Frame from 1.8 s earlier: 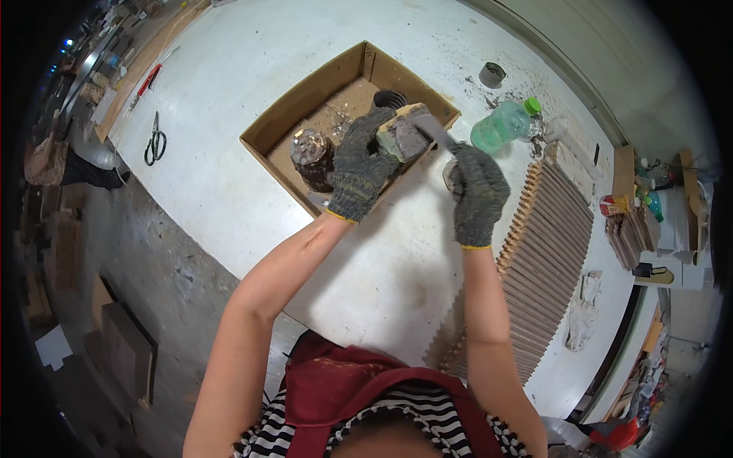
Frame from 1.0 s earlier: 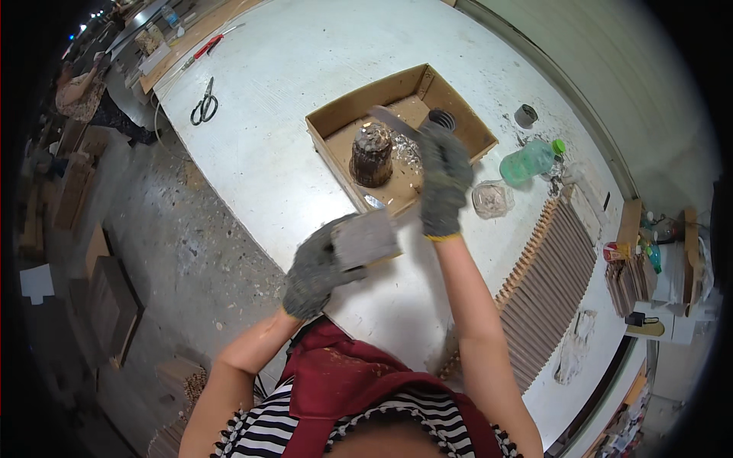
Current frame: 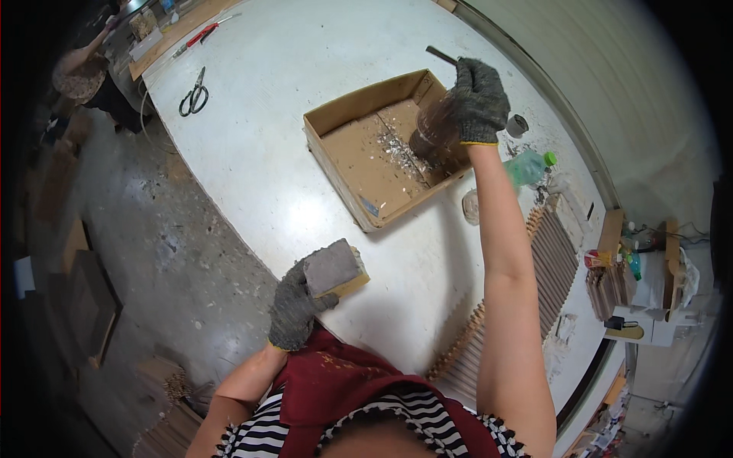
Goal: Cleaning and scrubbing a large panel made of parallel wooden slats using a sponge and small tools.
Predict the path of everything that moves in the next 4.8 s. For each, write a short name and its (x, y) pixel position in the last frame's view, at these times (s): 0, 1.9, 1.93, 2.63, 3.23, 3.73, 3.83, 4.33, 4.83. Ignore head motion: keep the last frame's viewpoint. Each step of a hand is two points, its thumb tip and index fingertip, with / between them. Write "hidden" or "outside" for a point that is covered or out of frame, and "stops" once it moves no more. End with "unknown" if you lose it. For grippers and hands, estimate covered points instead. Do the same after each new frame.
yellow-green sponge with a gray-coated face: (336, 270) (403, 272) (410, 278) (471, 386) (507, 385) (500, 380) (501, 380) (496, 382) (510, 377)
thin metal scraper blade: (443, 56) (454, 112) stops
left hand: (339, 301)/(326, 254) (391, 300)/(394, 241) (396, 305)/(405, 247) (454, 380)/(487, 355) (422, 379)/(423, 350) (428, 377)/(435, 344) stops
right hand: (460, 64)/(466, 60) (462, 274)/(436, 255) (468, 279)/(441, 259) (484, 399)/(475, 373) (496, 396)/(520, 375) (489, 390)/(513, 371) (489, 389)/(513, 372) (486, 390)/(508, 374) (504, 385)/(525, 368)

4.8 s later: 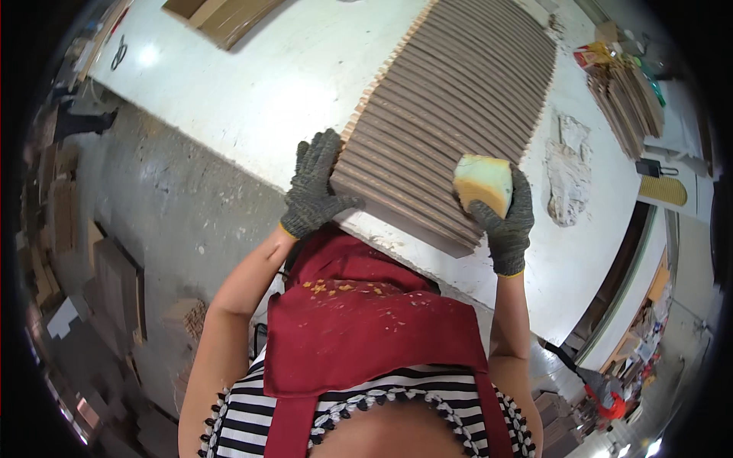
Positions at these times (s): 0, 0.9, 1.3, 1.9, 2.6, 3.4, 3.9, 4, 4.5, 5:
yellow-green sponge with a gray-coated face: (483, 184) (496, 182) (482, 181) (486, 164) (506, 169) (463, 182) (480, 170) (477, 170) (472, 176) (440, 209)
right hand: (475, 198)/(506, 168) (503, 187)/(513, 162) (479, 204)/(480, 169) (507, 192)/(514, 145) (490, 177)/(531, 157) (451, 203)/(481, 164) (458, 187)/(506, 155) (459, 193)/(508, 159) (490, 188)/(470, 152) (437, 231)/(450, 185)

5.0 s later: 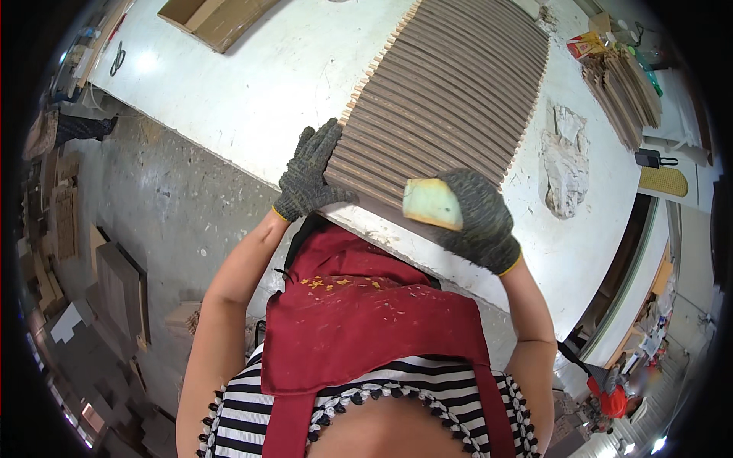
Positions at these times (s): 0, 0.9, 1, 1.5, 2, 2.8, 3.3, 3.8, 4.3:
yellow-green sponge with a gray-coated face: (433, 203) (439, 196) (398, 213) (418, 221) (470, 212) (385, 213) (513, 251) (370, 204) (380, 201)
left hand: (354, 197)/(339, 127) (353, 196)/(336, 127) (350, 196)/(334, 127) (347, 198)/(331, 126) (346, 195)/(333, 125) (344, 193)/(330, 121) (345, 193)/(326, 123) (350, 195)/(327, 145) (343, 186)/(323, 145)
right hand: (431, 225)/(442, 177) (441, 204)/(458, 170) (407, 224)/(417, 184) (421, 232)/(442, 194) (459, 218)/(489, 195) (384, 230)/(419, 197) (498, 253)/(532, 248) (373, 219)/(393, 182) (380, 215)/(391, 185)

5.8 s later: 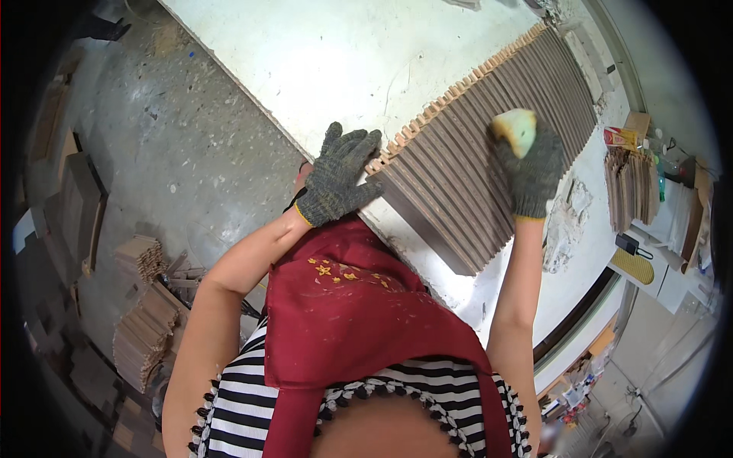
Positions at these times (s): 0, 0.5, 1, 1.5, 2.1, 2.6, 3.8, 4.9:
yellow-green sponge with a gray-coated face: (514, 131) (507, 99) (551, 131) (565, 169) (548, 201) (553, 225) (554, 162) (500, 97)
left hand: (381, 186)/(375, 135) (383, 190)/(395, 129) (386, 191)/(405, 118) unknown
right hand: (484, 137)/(517, 117) (489, 111)/(516, 90) (527, 133)/(551, 121) (547, 164)/(570, 161) (526, 201)/(556, 194) (532, 221)/(559, 216) (537, 166)/(564, 157) (497, 111)/(520, 86)

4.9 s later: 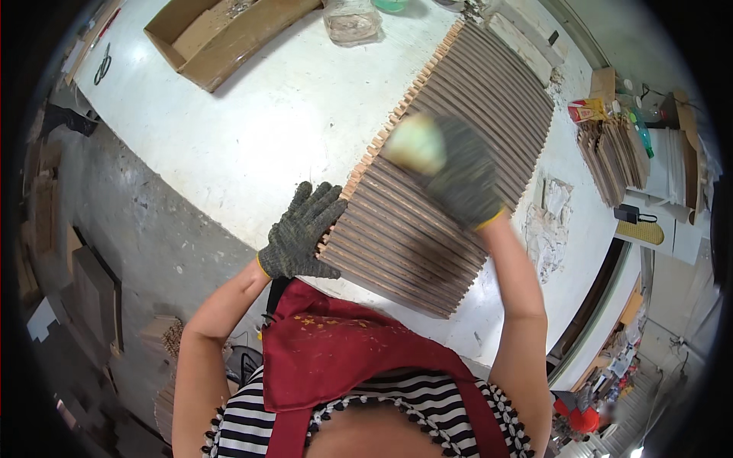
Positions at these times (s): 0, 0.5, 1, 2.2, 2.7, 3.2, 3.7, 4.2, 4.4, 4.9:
yellow-green sponge with a gray-coated face: (416, 143) (439, 100) (435, 104) (444, 182) (476, 209) (408, 192) (420, 154) (445, 105) (488, 62) (489, 40)
right hand: (418, 159)/(434, 122) (428, 113)/(447, 83) (437, 115)/(452, 86) (428, 208)/(448, 171) (467, 222)/(493, 194) (424, 196)/(441, 160) (434, 158)/(454, 121) (447, 117)/(468, 82) (473, 76)/(493, 51) (477, 51)/(492, 32)

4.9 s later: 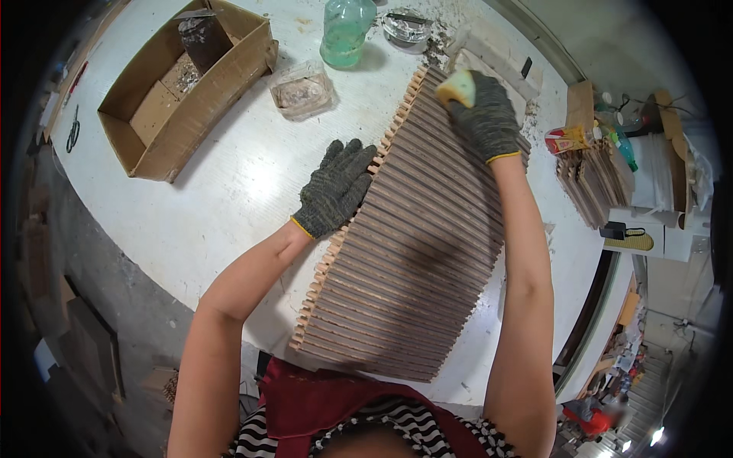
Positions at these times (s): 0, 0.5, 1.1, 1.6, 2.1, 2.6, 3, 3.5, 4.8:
yellow-green sponge with a gray-coated face: (456, 89) (464, 84) (423, 82) (432, 65) (447, 68) (473, 97) (539, 149) (485, 109) (466, 125)
left hand: (365, 177)/(372, 152) (365, 179)/(371, 154) (361, 179)/(369, 153) (365, 180)/(371, 153) (366, 179)/(373, 153) (357, 177)/(368, 156) (360, 176)/(369, 151) (350, 178)/(357, 153) (352, 176)/(360, 152)
right hand: (443, 105)/(459, 78) (446, 99)/(469, 67) (424, 91)/(438, 60) (430, 71)/(451, 50) (440, 73)/(458, 56) (474, 99)/(491, 91) (532, 148)/(546, 144) (485, 109)/(502, 102) (458, 138)/(484, 118)

